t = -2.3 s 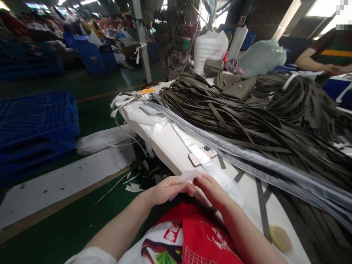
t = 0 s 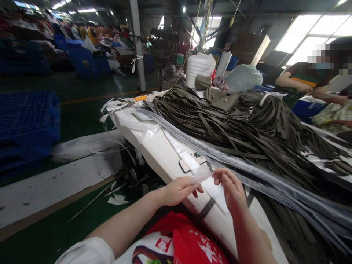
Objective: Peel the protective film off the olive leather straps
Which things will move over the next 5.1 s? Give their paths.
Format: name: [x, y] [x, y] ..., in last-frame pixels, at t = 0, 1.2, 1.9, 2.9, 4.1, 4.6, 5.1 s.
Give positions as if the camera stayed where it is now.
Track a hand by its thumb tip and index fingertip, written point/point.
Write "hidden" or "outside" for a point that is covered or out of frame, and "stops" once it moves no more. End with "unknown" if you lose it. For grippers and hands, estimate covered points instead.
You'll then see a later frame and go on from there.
translucent plastic film sleeve: [200, 177] [213, 174] [214, 185] [201, 178] [201, 154] [213, 206] [213, 199]
olive leather strap: hidden hidden hidden [233, 144] [263, 157] [254, 160] [249, 189]
right hand: [219, 174]/[214, 171] [211, 185]/[210, 186] [212, 181]/[212, 186] [245, 150]/[242, 147] [256, 162]/[248, 169] [268, 130]/[270, 135] [222, 186]/[214, 191]

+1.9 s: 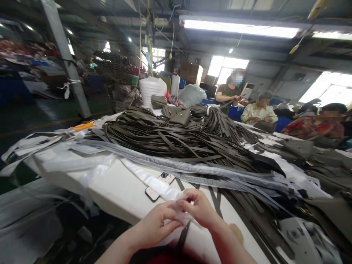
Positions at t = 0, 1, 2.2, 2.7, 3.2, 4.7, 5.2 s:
translucent plastic film sleeve: [180, 206] [170, 202] [158, 179] [176, 236] [183, 222] [170, 262] [169, 259]
olive leather strap: hidden [195, 153] [206, 164] [205, 167] [210, 194] [196, 223] [200, 222]
left hand: [184, 224]/[190, 228] [173, 216]/[173, 224] [160, 165]/[164, 167] [189, 223]/[193, 237] [185, 238]/[188, 249] unknown
right hand: [178, 202]/[179, 208] [204, 156]/[202, 154] [202, 171]/[199, 179] [207, 139]/[209, 144] [188, 202]/[185, 211] [171, 258]/[169, 243] [181, 250]/[178, 258]

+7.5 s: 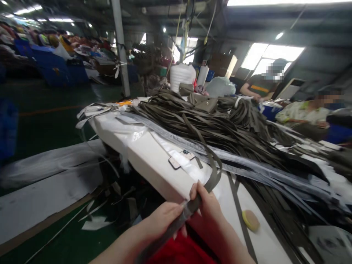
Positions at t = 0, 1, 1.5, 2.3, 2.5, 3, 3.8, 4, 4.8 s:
translucent plastic film sleeve: [176, 222] hidden hidden [173, 201] [175, 205] [176, 203] [175, 206] [180, 199] [163, 201]
olive leather strap: [205, 191] [195, 177] [201, 194] [198, 193] [197, 197] [199, 192] [199, 194] [194, 192] [183, 188]
right hand: [200, 181]/[195, 198] [190, 178]/[177, 191] [216, 171]/[208, 172] [214, 174]/[208, 175] [214, 172]/[210, 184] [221, 168]/[216, 165] [233, 166]/[229, 165] [211, 164]/[209, 171] [201, 174]/[198, 169]

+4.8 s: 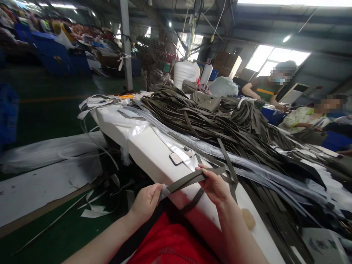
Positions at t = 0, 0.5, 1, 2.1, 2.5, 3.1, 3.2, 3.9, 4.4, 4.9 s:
translucent plastic film sleeve: [164, 193] [166, 195] [170, 190] [179, 190] [185, 184] [213, 184] [209, 198] [252, 165] [263, 175] [238, 198]
olive leather strap: [184, 182] [196, 183] [202, 178] [197, 181] [207, 171] [229, 166] [242, 170] [283, 161] [313, 168] [349, 161]
left hand: [162, 186]/[160, 200] [164, 188]/[160, 202] [168, 183]/[165, 197] [178, 182]/[175, 198] [188, 172]/[184, 188] [222, 161]/[216, 181] [228, 163]/[221, 183] [259, 155]/[247, 178] [269, 163]/[253, 185] [341, 142]/[306, 170]
right hand: [202, 170]/[200, 165] [227, 168]/[225, 162] [252, 148]/[245, 147] [213, 159]/[209, 160] [191, 166]/[182, 167] [235, 145]/[217, 153] [269, 141]/[251, 141] [322, 132]/[296, 124] outside outside/[335, 124]

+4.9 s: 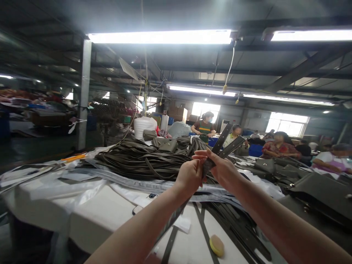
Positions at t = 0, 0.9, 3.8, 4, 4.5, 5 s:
translucent plastic film sleeve: [177, 213] [173, 208] hidden hidden [150, 182] [159, 183]
olive leather strap: [207, 167] [199, 171] hidden hidden [150, 182] [159, 183]
right hand: [207, 149]/[197, 154] [220, 134]/[221, 131] unknown

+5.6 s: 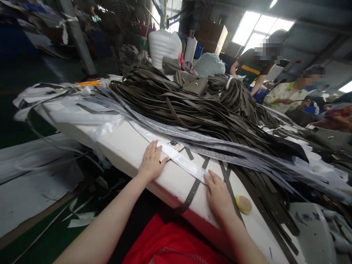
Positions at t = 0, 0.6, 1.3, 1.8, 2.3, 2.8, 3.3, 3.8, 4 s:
translucent plastic film sleeve: [184, 163] [188, 169] [188, 173] [159, 198] hidden [103, 245] [131, 224] [137, 229] [141, 218]
left hand: [166, 157]/[161, 147] [166, 157]/[162, 148] [175, 175]/[173, 156] [189, 225]/[187, 230] unknown
right hand: [211, 185]/[204, 177] [212, 190]/[209, 182] [211, 192]/[205, 179] unknown

